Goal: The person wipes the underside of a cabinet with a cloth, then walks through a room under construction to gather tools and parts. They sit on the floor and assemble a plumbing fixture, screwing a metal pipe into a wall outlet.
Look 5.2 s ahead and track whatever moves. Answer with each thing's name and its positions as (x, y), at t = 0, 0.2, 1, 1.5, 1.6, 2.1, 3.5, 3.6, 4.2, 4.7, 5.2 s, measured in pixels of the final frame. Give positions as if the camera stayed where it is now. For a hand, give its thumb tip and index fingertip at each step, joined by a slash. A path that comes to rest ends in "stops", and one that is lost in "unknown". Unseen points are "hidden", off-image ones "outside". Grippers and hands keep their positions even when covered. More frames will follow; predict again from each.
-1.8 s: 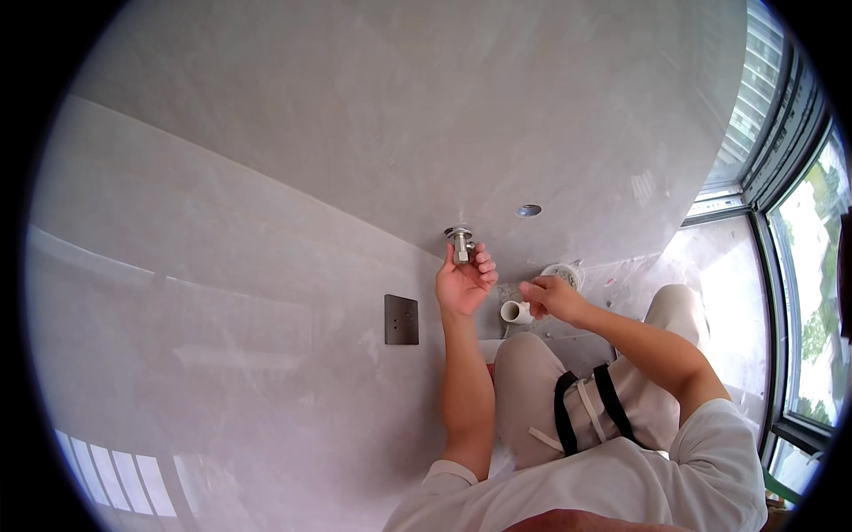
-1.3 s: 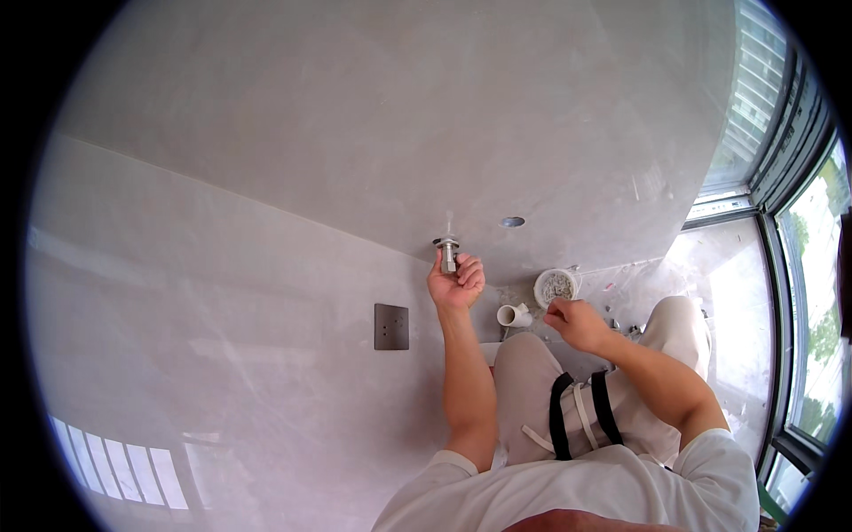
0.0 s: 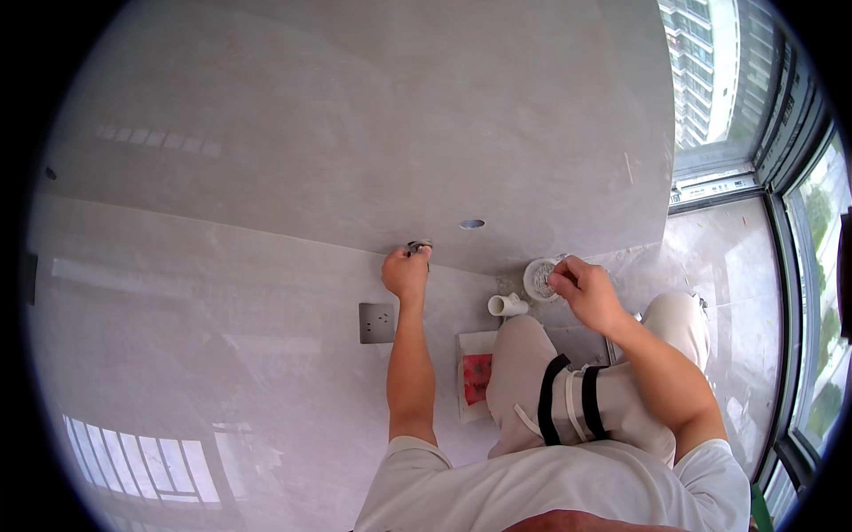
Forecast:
left hand: (424, 250)/(417, 262) (428, 247)/(413, 255) (419, 241)/(432, 253) (436, 250)/(430, 264) (437, 253)/(425, 264) (420, 248)/(442, 254) (430, 248)/(424, 258) (430, 248)/(422, 258) (418, 245)/(436, 252) (411, 241)/(430, 251) (420, 242)/(427, 253)
right hand: (555, 279)/(561, 279) (555, 274)/(560, 275) (566, 261)/(570, 265) (566, 257)/(568, 264) (567, 254)/(569, 261) (575, 254)/(578, 261) (577, 253)/(579, 260) (576, 253)/(578, 260) (578, 250)/(580, 258) stops

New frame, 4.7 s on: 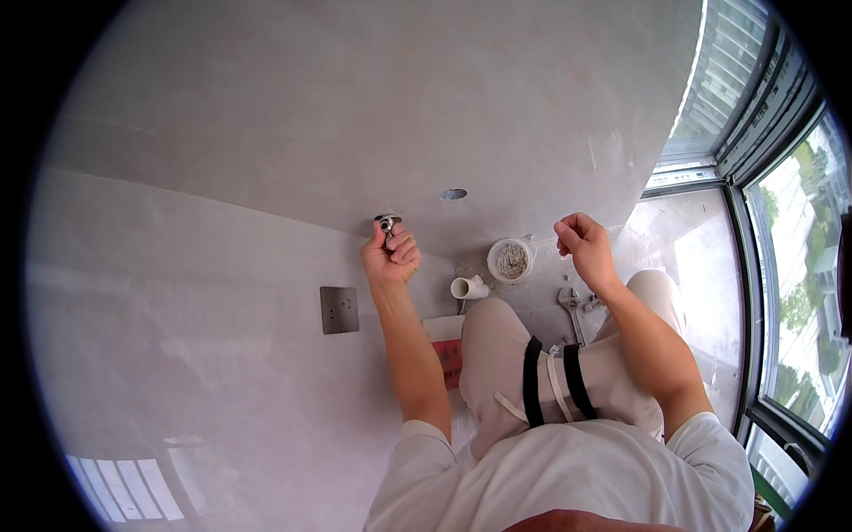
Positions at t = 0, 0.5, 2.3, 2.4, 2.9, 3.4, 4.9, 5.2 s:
right hand: (558, 224)/(558, 234) (560, 224)/(560, 234) (565, 231)/(566, 239) (564, 231)/(564, 238) (570, 228)/(569, 237) (582, 230)/(580, 239) (587, 217)/(586, 224) (584, 217)/(583, 225)

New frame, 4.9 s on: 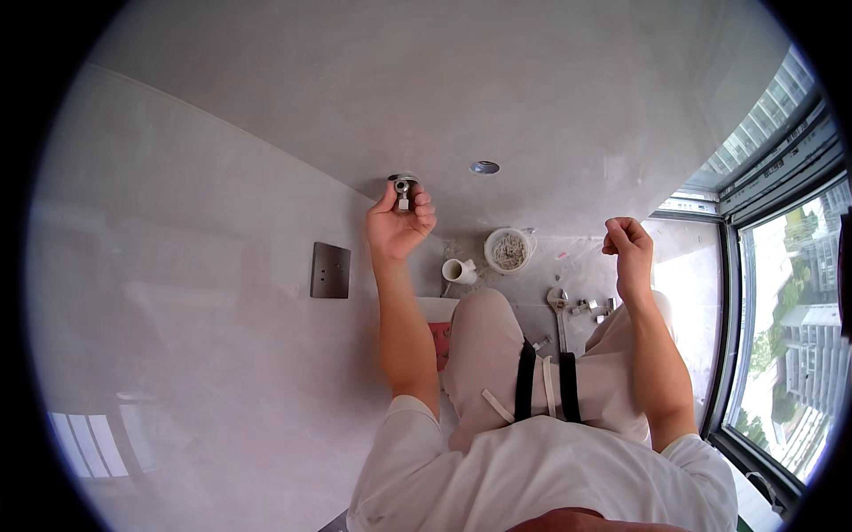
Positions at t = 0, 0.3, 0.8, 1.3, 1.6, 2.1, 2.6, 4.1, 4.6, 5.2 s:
chrome angle valve: (402, 190) (401, 186) (390, 189) (376, 192) (367, 192) (383, 182) (409, 184) (395, 187) (386, 185) (380, 191)
left hand: (391, 180)/(415, 189) (386, 176)/(407, 189) (381, 177)/(396, 193) (386, 185)/(383, 199) (378, 193)/(373, 206) (395, 185)/(377, 194) (396, 181)/(422, 192) (386, 172)/(403, 183) (382, 170)/(389, 179) (386, 177)/(378, 176)
right hand: (611, 222)/(608, 229) (607, 221)/(603, 229) (619, 222)/(613, 227) (632, 213)/(626, 218) (635, 211)/(627, 215) (638, 208)/(631, 211) (624, 217)/(620, 222) (619, 235)/(614, 241) (637, 237)/(630, 242) (656, 254)/(648, 258)

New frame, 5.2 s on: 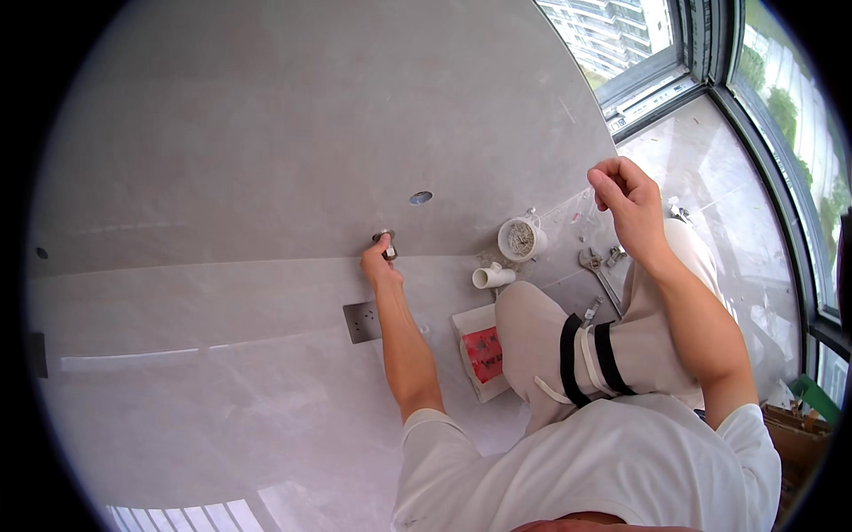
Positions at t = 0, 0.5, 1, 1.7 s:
left hand: (385, 234)/(381, 236) (385, 238)/(384, 246) (384, 246)/(380, 254) (383, 248)/(376, 259)
right hand: (594, 174)/(594, 181) (670, 269)/(666, 259) (690, 257)/(686, 240) (754, 216)/(747, 213)

